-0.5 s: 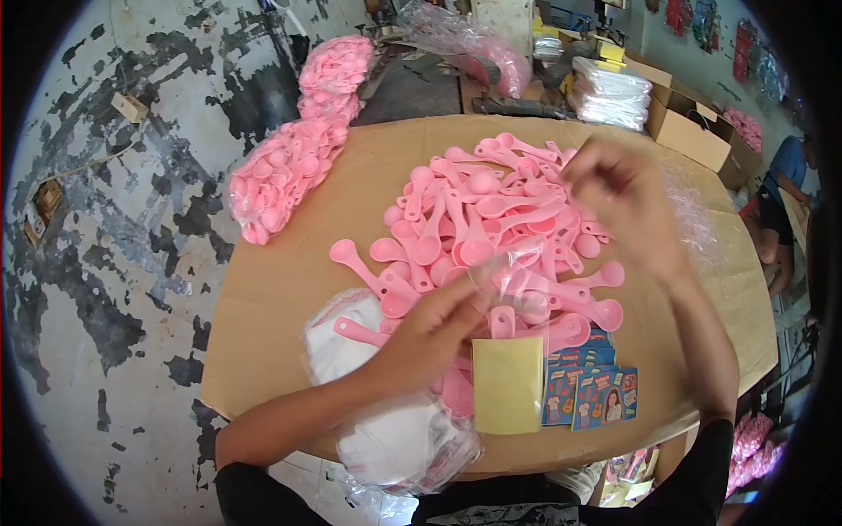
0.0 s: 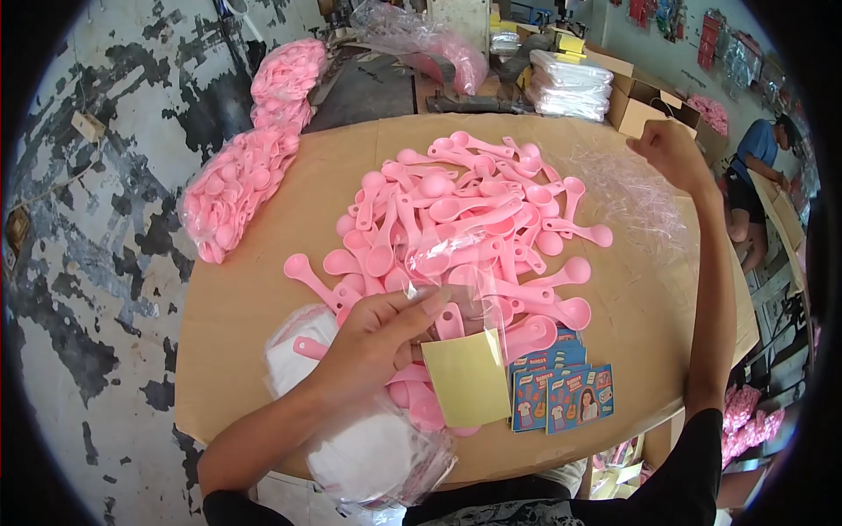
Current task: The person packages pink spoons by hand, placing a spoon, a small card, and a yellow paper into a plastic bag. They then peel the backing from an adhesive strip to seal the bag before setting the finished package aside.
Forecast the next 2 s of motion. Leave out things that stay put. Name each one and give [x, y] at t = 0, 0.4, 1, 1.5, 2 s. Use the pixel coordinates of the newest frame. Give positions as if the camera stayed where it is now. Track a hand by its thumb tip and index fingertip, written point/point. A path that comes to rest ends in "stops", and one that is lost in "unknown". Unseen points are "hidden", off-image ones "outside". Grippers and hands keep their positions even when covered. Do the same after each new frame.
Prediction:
clear plastic bag with yellow paper and pink spoon: [460, 348] [463, 338] [452, 323] [461, 341] [461, 344]
left hand: [428, 296]/[456, 285] [436, 289]/[467, 290] [427, 288]/[447, 261] [433, 292]/[448, 252] [423, 309]/[451, 299]
right hand: [639, 154]/[639, 149] [574, 190]/[533, 174] [477, 311]/[466, 287] [482, 294]/[461, 276] [527, 302]/[492, 310]

